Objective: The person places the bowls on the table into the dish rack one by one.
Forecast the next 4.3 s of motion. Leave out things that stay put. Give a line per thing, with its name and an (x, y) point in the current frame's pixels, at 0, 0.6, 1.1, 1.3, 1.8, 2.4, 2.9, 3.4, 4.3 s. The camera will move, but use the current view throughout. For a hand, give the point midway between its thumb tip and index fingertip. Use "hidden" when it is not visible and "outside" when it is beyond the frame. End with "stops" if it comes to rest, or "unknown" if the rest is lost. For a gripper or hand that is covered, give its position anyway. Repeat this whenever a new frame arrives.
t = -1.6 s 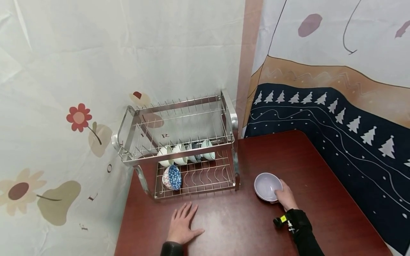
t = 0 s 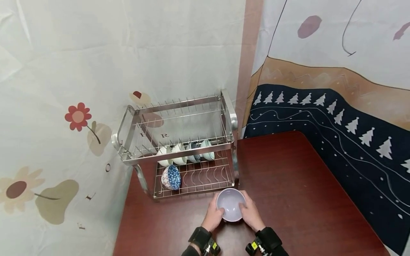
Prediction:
lavender bowl: (231, 205) (216, 200) (210, 196) (206, 190) (185, 171) (184, 172) (187, 172) stops
left hand: (226, 204) (211, 199) (203, 193) (198, 188) (183, 174) (182, 174) (186, 171) (187, 171) (187, 175)
right hand: (239, 199) (264, 190) (271, 195) unknown

